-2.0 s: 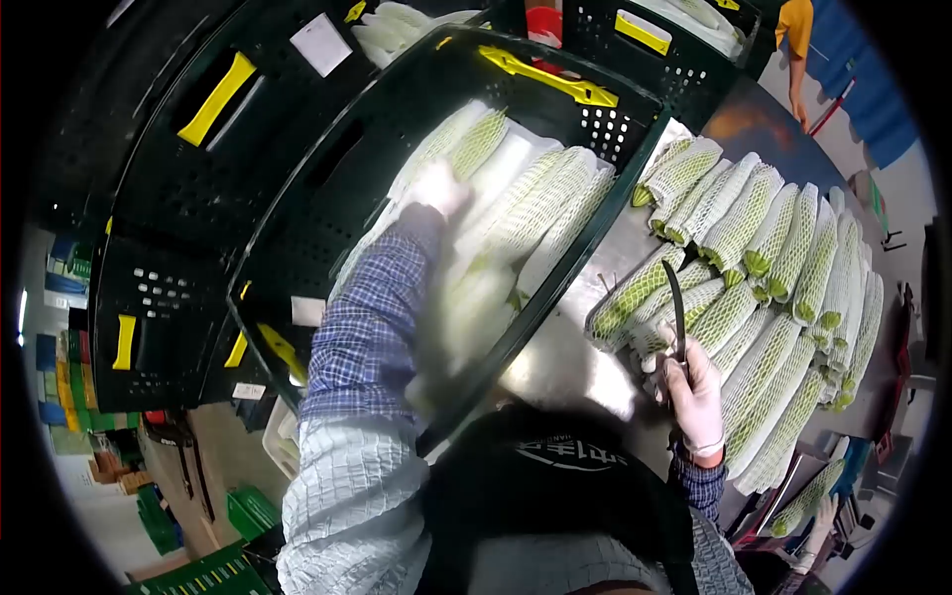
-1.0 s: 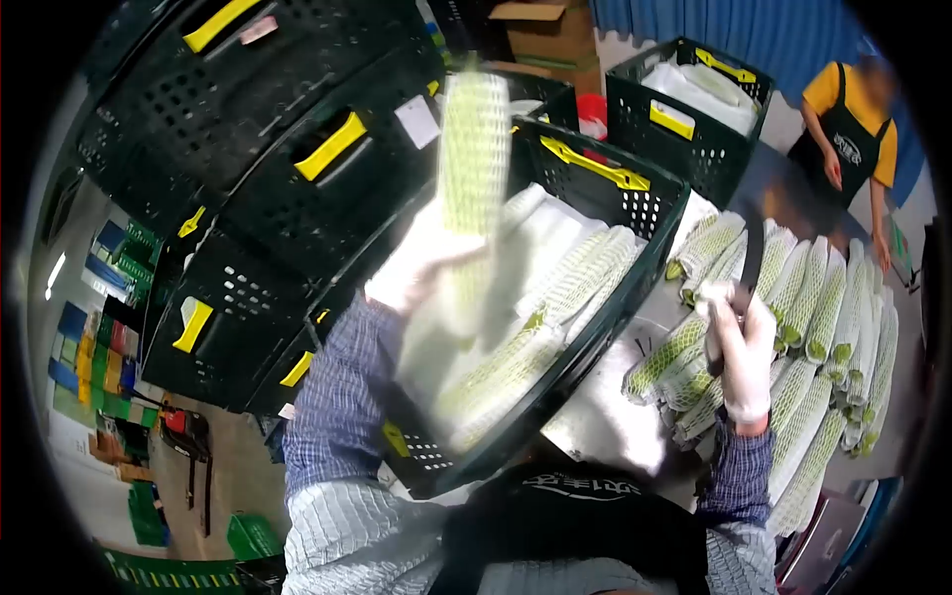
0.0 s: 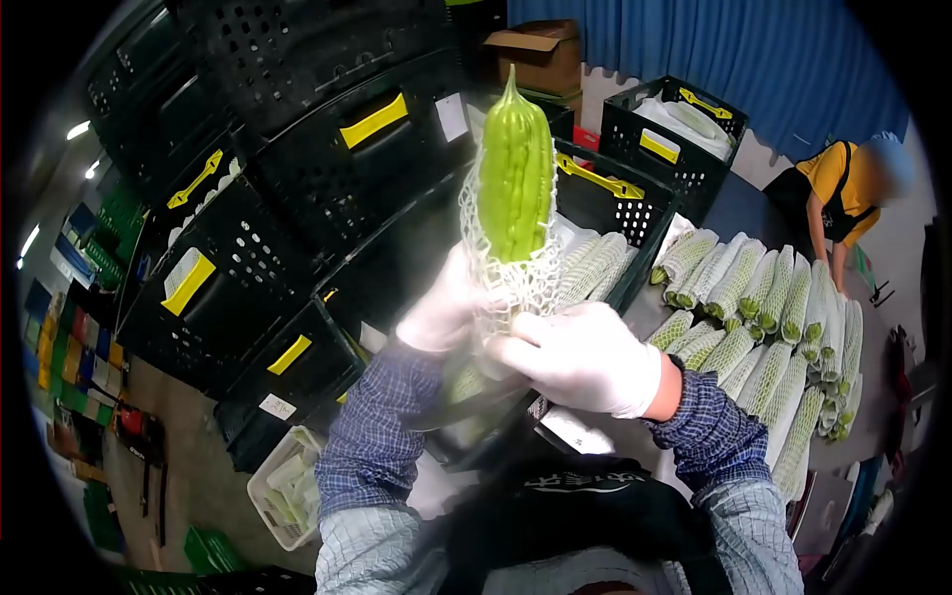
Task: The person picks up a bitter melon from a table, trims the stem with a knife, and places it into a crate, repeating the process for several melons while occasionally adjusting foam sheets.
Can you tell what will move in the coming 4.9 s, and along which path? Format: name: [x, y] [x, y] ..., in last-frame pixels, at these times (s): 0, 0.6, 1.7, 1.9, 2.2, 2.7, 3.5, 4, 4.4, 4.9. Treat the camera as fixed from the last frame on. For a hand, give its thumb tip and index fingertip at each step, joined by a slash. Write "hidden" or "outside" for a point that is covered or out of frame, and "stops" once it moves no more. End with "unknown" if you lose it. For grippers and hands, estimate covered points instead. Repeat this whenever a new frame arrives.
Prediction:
curved knife: [483, 399] [615, 172] [551, 238] [590, 231] [627, 191] [589, 229] [567, 270] [587, 297] [813, 404] [804, 465]
bitter melon in white foam net: [513, 216] [555, 254] [504, 221] [500, 213] [524, 213] [522, 209] [463, 199] [551, 282] [772, 382] [793, 461]
left hand: [535, 278]/[538, 207] [552, 332]/[551, 241] [511, 250]/[529, 220] [524, 278]/[518, 218] [541, 297]/[526, 220] [529, 285]/[505, 211] [502, 273]/[493, 225] [521, 266]/[537, 245] [574, 277]/[574, 242] [541, 254]/[546, 237]
right hand: [525, 360]/[506, 350] [651, 184]/[641, 143] [513, 289]/[527, 216] [552, 266]/[551, 224] [600, 186]/[610, 112] [577, 208]/[579, 194] [539, 290]/[542, 242] [567, 363]/[586, 258] [773, 425]/[802, 377] [786, 477]/[815, 459]

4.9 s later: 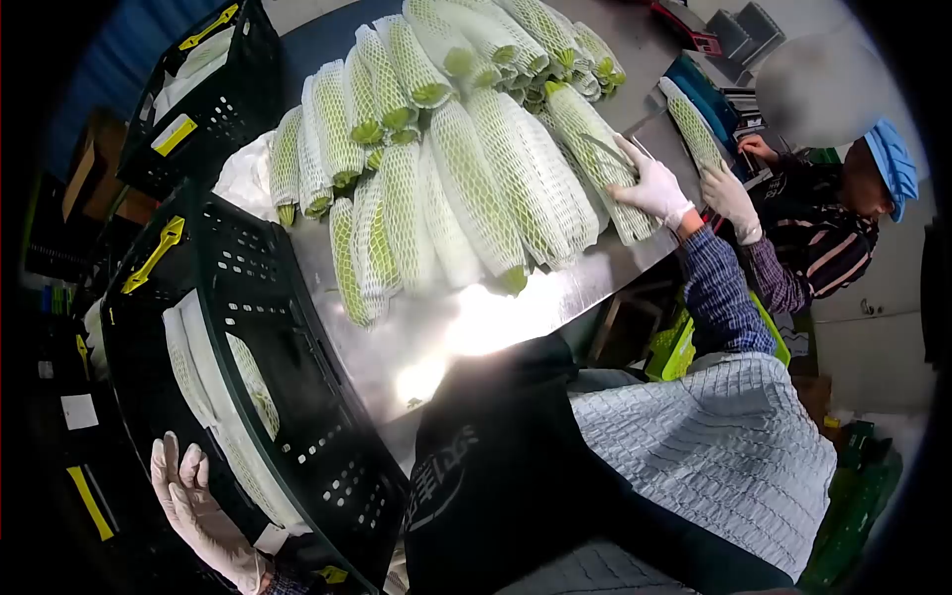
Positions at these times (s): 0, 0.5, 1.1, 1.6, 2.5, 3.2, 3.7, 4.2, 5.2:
curved knife: [614, 156] [577, 184] [488, 291] [468, 319] [389, 369] [351, 318] [116, 395] [277, 587] [138, 407]
bitter melon in white foam net: hidden hidden hidden hidden [170, 388] [185, 359] [133, 471] outside [189, 546]
left hand: [165, 482]/[156, 441] [165, 491]/[153, 450] [193, 495]/[174, 461] [206, 495]/[209, 471] [207, 418]/[187, 414] [205, 365]/[186, 372] [186, 496]/[146, 434] outside/[138, 516] [187, 531]/[157, 530]
right hand: [610, 187]/[620, 137] [589, 192]/[577, 156] [508, 283]/[502, 265] [496, 298]/[498, 291] [397, 368]/[350, 357] [361, 325]/[326, 305] [125, 397]/[50, 381] [274, 561]/[242, 583] [171, 467]/[173, 470]

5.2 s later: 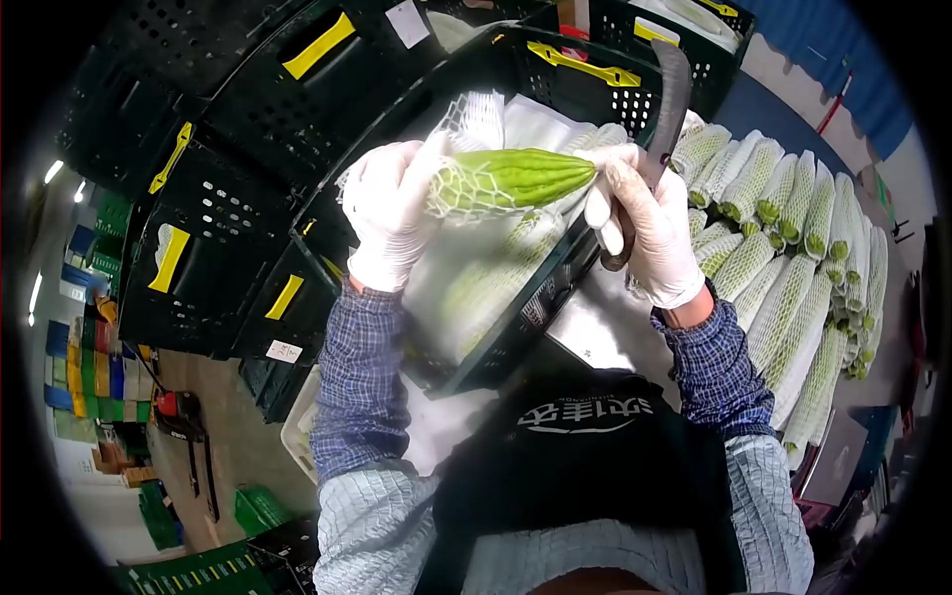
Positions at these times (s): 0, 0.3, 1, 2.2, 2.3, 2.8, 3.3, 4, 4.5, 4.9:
curved knife: [665, 134] [672, 142] [679, 178] [578, 74] [589, 69] [591, 84] [589, 70] [584, 53] [513, 113] [457, 211]
bitter melon in white foam net: [476, 181] [484, 203] [222, 258] hidden hidden hidden hidden hidden hidden hidden
bitter melon in white foam net: hidden hidden hidden [420, 224] [420, 224] [420, 224] [449, 212] [435, 134] [420, 144] [380, 153]
left hand: [436, 174]/[448, 136] [437, 170]/[454, 146] [263, 267]/[221, 257] [411, 220]/[409, 205] [468, 227]/[462, 227] [489, 263]/[479, 247] [483, 243]/[479, 229] [459, 179]/[466, 125] [460, 203]/[464, 127] [371, 203]/[434, 138]
right hand: [608, 166]/[579, 162] [618, 170]/[583, 173] [620, 190]/[594, 192] [552, 93]/[540, 95] [563, 89]/[547, 90] [565, 91]/[550, 99] [565, 88]/[549, 91] [546, 82]/[535, 66] [510, 107]/[490, 86] [489, 223]/[471, 195]

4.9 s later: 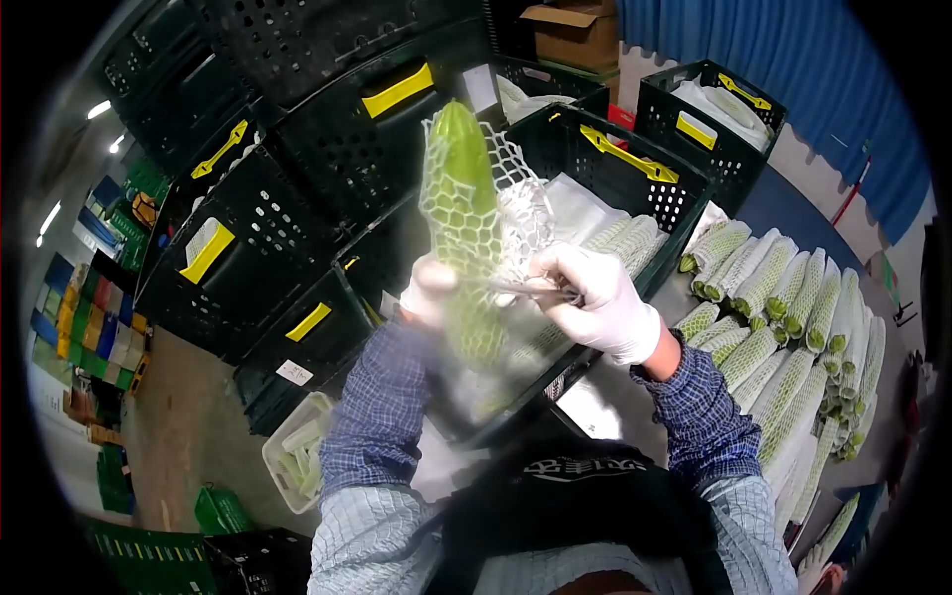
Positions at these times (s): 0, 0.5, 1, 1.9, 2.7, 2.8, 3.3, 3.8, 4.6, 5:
curved knife: [521, 289] [610, 218] [461, 335] [692, 171] [513, 290] [526, 312] [578, 191] [643, 168] [725, 251] [829, 419]
bitter melon in white foam net: [466, 223] [529, 218] [536, 237] [544, 273] [493, 215] [493, 204] [545, 238] [506, 218] [675, 272] [822, 408]
left hand: [453, 268]/[512, 220] [541, 263]/[525, 202] [547, 274]/[529, 217] [528, 247]/[545, 219] [525, 238]/[529, 208] [519, 250]/[522, 215] [551, 305]/[553, 246] [532, 253]/[531, 222] [477, 205]/[507, 202] [509, 226]/[531, 222]
right hand: [545, 304]/[536, 277] [555, 236]/[600, 169] [511, 307]/[507, 293] [665, 177]/[636, 185] [512, 296]/[532, 208] [533, 301]/[527, 243] [620, 188]/[608, 151] [630, 204]/[621, 191] [686, 293]/[660, 265] [803, 426]/[824, 406]

